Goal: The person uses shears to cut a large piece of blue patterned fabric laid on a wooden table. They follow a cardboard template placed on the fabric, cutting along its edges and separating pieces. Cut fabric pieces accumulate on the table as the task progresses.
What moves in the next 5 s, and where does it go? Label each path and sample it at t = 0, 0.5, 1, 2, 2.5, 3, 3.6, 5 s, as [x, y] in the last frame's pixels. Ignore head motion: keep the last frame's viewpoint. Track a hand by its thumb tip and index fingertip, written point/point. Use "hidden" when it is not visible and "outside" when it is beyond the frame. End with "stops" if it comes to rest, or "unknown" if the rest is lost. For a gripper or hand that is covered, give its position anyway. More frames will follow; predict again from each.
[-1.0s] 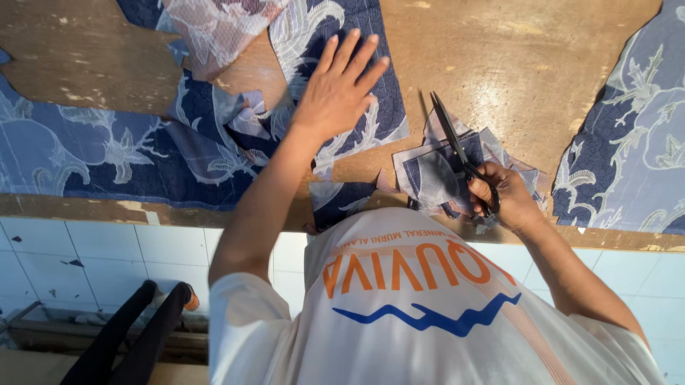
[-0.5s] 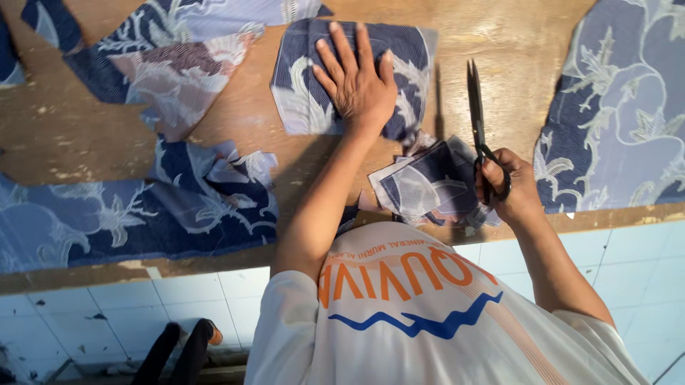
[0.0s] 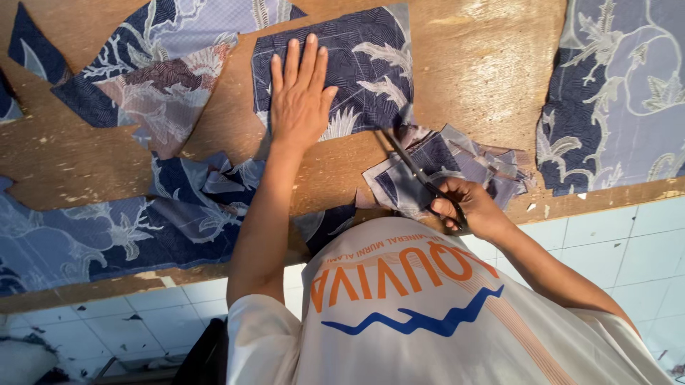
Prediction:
black shears: [423, 180] [402, 173] [364, 172] [346, 178] [346, 178] [387, 170] [395, 158] [381, 145]
navy fabric panel with white leaf pattern: [334, 73] [315, 80] [314, 79] [303, 82] [300, 81] [306, 83] [312, 91] [313, 91]
left hand: [334, 87]/[321, 48] [274, 138]/[272, 117] [304, 156]/[298, 146] [297, 150]/[295, 146] [296, 149]/[293, 145] [292, 154]/[290, 153] [333, 129]/[329, 106] [355, 111]/[332, 75]
right hand: [435, 201]/[438, 204] [416, 198]/[422, 198] [378, 192]/[387, 195] [356, 205]/[368, 204] [355, 205]/[366, 205] [397, 195]/[404, 201] [397, 182]/[405, 183] [381, 168]/[392, 171]

